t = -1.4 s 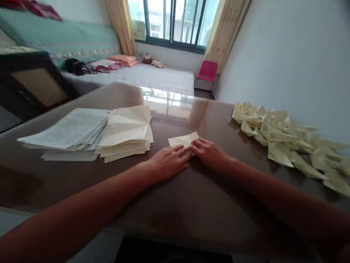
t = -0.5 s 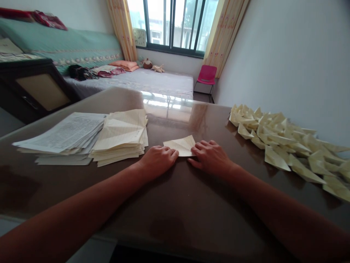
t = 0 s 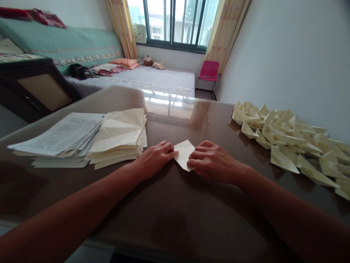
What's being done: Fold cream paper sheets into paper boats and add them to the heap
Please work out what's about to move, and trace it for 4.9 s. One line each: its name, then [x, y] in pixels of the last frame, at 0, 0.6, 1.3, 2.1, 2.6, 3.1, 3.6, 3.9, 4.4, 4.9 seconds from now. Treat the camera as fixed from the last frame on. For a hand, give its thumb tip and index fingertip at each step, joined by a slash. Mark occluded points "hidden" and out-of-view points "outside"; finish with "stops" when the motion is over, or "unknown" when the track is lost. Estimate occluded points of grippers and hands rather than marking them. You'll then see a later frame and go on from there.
folded cream paper sheet: [185, 154] [190, 157] [186, 156] [187, 156] [189, 158] [187, 159] [186, 158] [188, 156] [189, 157] [190, 160]
left hand: [171, 158]/[178, 156] [173, 171]/[179, 172] [170, 170]/[177, 170] [181, 183]/[190, 167] [181, 185]/[189, 170] [178, 179]/[182, 174] [177, 172]/[180, 172] [182, 167]/[181, 146] [182, 166]/[185, 143] [182, 156]/[187, 145]
right hand: [193, 168]/[192, 169] [192, 156]/[192, 152] [191, 152]/[187, 149] [192, 151]/[190, 144] [185, 200]/[183, 162] [196, 185]/[195, 162] [189, 180]/[187, 153] [193, 170]/[192, 149] stops

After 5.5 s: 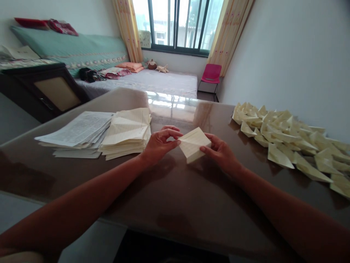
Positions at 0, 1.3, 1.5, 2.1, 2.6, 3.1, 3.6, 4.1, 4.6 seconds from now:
folded cream paper sheet: [194, 145] [191, 154] [190, 152] [188, 151] [188, 151] [188, 152] [189, 151] [191, 152] [188, 150]
left hand: [181, 143]/[182, 137] [181, 161]/[187, 162] [178, 162]/[187, 164] [178, 165]/[184, 166] [179, 165]/[184, 166] [183, 168]/[189, 165] [186, 167]/[190, 165] [185, 167]/[194, 165] [174, 156]/[181, 149]
right hand: [201, 149]/[198, 136] [201, 169]/[195, 166] [199, 168]/[194, 167] [196, 157]/[203, 161] [195, 157]/[203, 161] [195, 156]/[202, 161] [200, 162]/[193, 161] [215, 170]/[211, 169] [204, 164]/[197, 158]

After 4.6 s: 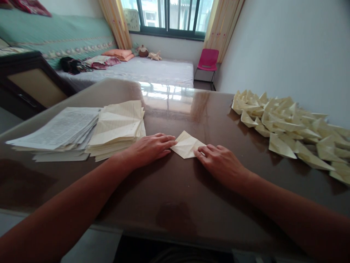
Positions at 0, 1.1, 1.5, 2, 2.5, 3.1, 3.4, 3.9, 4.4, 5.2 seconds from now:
left hand: [172, 152]/[179, 144] [186, 170]/[191, 168] [187, 155]/[182, 157] [188, 152]/[185, 155] [187, 152]/[185, 154] [184, 149]/[183, 151] [185, 150]/[182, 151] [188, 156]/[193, 156] [182, 160]/[193, 154] [178, 160]/[190, 153]
right hand: [204, 159]/[196, 153] [200, 160]/[194, 162] [202, 160]/[194, 160] [202, 157]/[194, 155] [203, 159]/[193, 160] [205, 160]/[192, 162] [204, 160]/[193, 163] [201, 161]/[192, 163] [205, 172]/[198, 168] [204, 171]/[196, 164]

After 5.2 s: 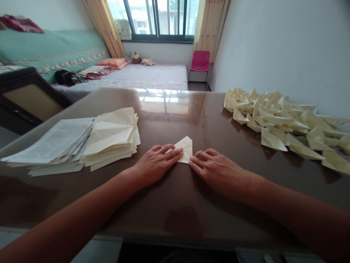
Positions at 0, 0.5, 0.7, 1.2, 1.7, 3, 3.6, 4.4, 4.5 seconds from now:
folded cream paper sheet: [183, 150] [182, 151] [182, 151] [182, 151] [180, 151] [181, 146] [189, 146] [187, 152] [186, 153]
left hand: [173, 163]/[184, 155] [170, 165]/[183, 161] [167, 163]/[176, 161] [177, 162]/[177, 159] [178, 159]/[181, 134] [174, 149]/[177, 130] [176, 150]/[175, 127] [177, 158]/[183, 153] [179, 162]/[183, 155]
right hand: [198, 172]/[190, 165] [198, 173]/[189, 166] [197, 169]/[191, 167] [191, 148]/[189, 133] [190, 150]/[187, 133] [192, 149]/[188, 143] [196, 137]/[193, 137] [192, 147]/[187, 147] [192, 153]/[185, 152]

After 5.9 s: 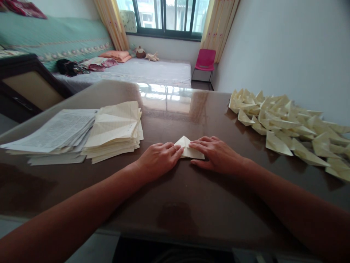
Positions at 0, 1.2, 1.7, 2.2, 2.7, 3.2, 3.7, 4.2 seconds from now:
left hand: [178, 156]/[183, 150] [177, 154]/[179, 155] [176, 148]/[176, 151] [176, 147]/[173, 148] [177, 149]/[185, 140] [179, 157]/[189, 153] [178, 157]/[189, 153] [168, 155]/[173, 153]
right hand: [193, 164]/[188, 146] [200, 156]/[195, 156] [199, 148]/[198, 151] [198, 147]/[199, 148] [198, 146]/[199, 147] [199, 145]/[199, 146] [197, 159]/[191, 151] [207, 160]/[200, 153]

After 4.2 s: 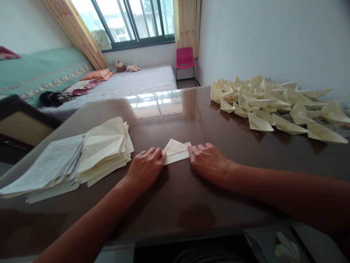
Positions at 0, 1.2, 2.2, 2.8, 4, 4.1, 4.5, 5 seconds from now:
folded cream paper sheet: [176, 151] [180, 150] [177, 155] [174, 155] [177, 149] [178, 147] [186, 151] [192, 156]
left hand: [159, 161]/[165, 157] [169, 156]/[171, 156] [178, 146]/[179, 141] [178, 146]/[179, 144] [171, 149]/[170, 141] [169, 148]/[167, 146] [176, 150]/[175, 153] [180, 151]/[181, 150]
right hand: [196, 156]/[191, 151] [193, 152]/[190, 151] [190, 147]/[187, 147] [184, 148]/[183, 149] [187, 147]/[190, 148] [188, 145]/[190, 147] [184, 147]/[179, 131] [185, 151]/[186, 150]

